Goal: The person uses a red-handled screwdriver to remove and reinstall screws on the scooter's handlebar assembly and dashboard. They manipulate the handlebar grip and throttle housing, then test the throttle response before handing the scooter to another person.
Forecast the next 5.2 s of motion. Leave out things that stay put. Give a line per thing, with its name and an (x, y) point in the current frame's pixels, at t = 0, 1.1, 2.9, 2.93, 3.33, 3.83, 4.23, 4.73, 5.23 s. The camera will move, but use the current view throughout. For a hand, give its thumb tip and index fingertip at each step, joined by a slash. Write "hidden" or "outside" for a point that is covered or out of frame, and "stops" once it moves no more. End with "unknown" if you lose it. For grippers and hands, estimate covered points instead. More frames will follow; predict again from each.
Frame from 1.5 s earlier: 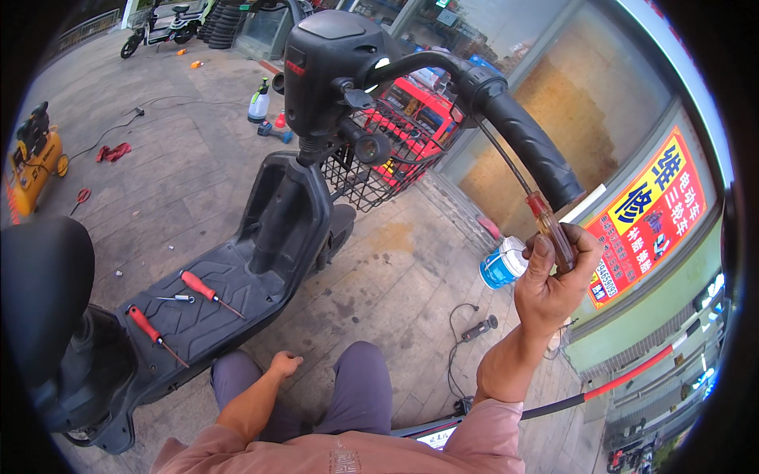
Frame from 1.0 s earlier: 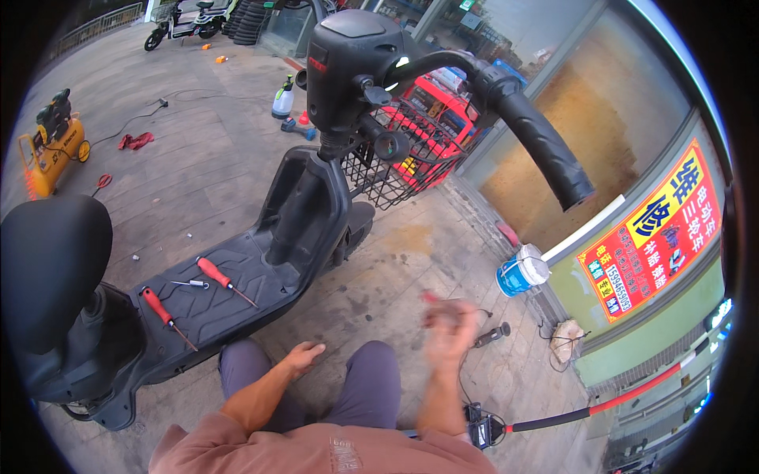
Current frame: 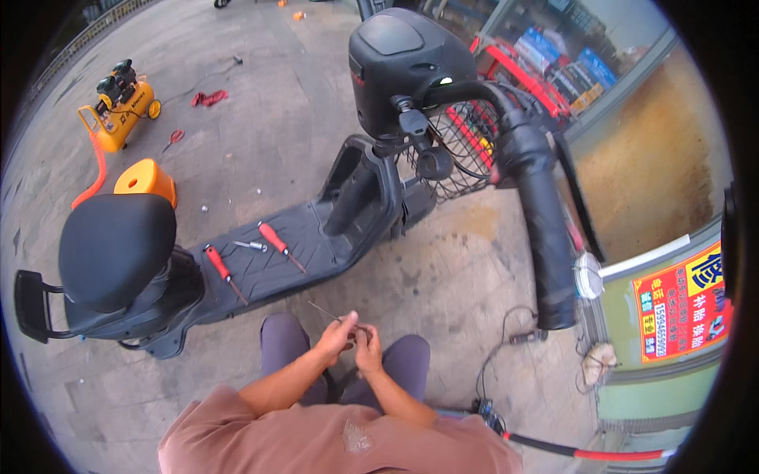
screwdriver with translucent dark red handle: (342, 322) (94, 217) (105, 224) (106, 224) (106, 222) (106, 225) (106, 223) stops
left hand: (355, 317)/(360, 324) (116, 214)/(128, 224) (124, 216)/(132, 231) stops
right hand: (357, 332)/(357, 327) (501, 238)/(543, 219) (533, 176)/(570, 187) (533, 176)/(570, 188) (532, 172)/(569, 191) (532, 174)/(567, 193) (537, 188)/(554, 191) (541, 187)/(549, 194) (545, 189)/(560, 188)

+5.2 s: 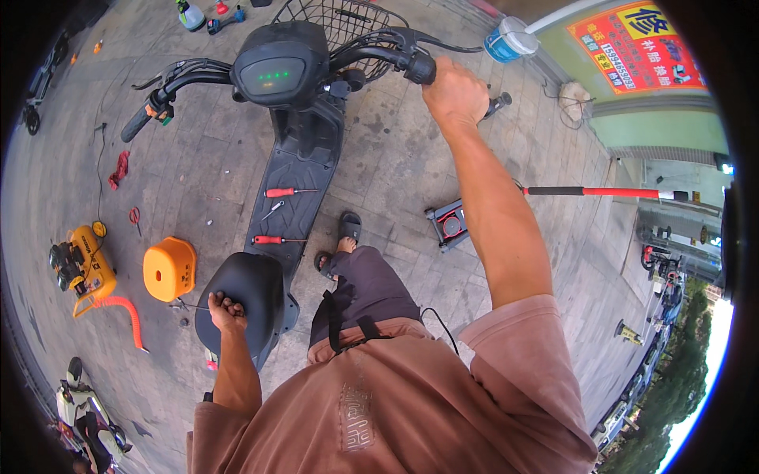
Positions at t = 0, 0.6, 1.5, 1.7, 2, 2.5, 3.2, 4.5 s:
screwdriver with translucent dark red handle: (206, 309) (205, 307) (225, 297) (231, 301) (281, 360) (321, 383) (303, 414) (243, 324)
black electric scooter: (289, 194) (288, 195) (296, 174) (297, 171) (298, 173) (297, 201) stops
left hand: (209, 292)/(221, 292) (207, 290)/(218, 290) (222, 282)/(232, 284) (232, 289)/(239, 286) (280, 349)/(278, 346) (321, 376)/(317, 374) (307, 412)/(300, 407) (344, 447)/(346, 443)
right hand: (430, 79)/(440, 72) (417, 94)/(425, 88) (436, 85)/(435, 85) (420, 80)/(436, 77) (397, 72)/(413, 66) (391, 61)/(410, 53) (317, 404)/(308, 397) (251, 333)/(248, 318)

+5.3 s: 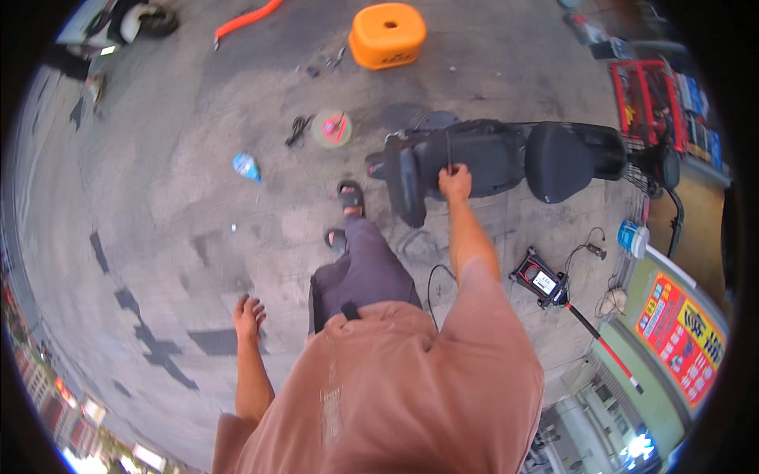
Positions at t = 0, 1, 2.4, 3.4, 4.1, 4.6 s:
screwdriver with translucent dark red handle: (451, 164) (516, 174) hidden hidden hidden hidden
left hand: (249, 299)/(246, 294) (248, 281)/(245, 278) (239, 135)/(248, 137) outside (232, 56)/(240, 65) (227, 4)/(233, 12)
right hand: (442, 168)/(454, 165) (513, 177)/(524, 182) (189, 79)/(197, 63) outside outside outside

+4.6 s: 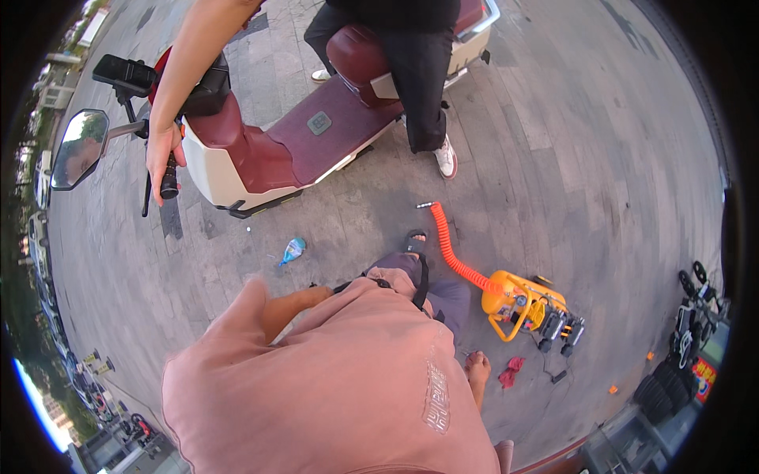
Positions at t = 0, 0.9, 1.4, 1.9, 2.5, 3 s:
left hand: (335, 311)/(338, 306) (395, 306)/(389, 307) (480, 268)/(466, 282) (500, 245)/(500, 257) (514, 228)/(517, 233) (563, 250)/(564, 252)
right hand: (479, 351)/(473, 352) (529, 285)/(525, 288) (602, 223)/(600, 227) (580, 169)/(577, 174) (574, 136)/(571, 141) (537, 97)/(535, 101)

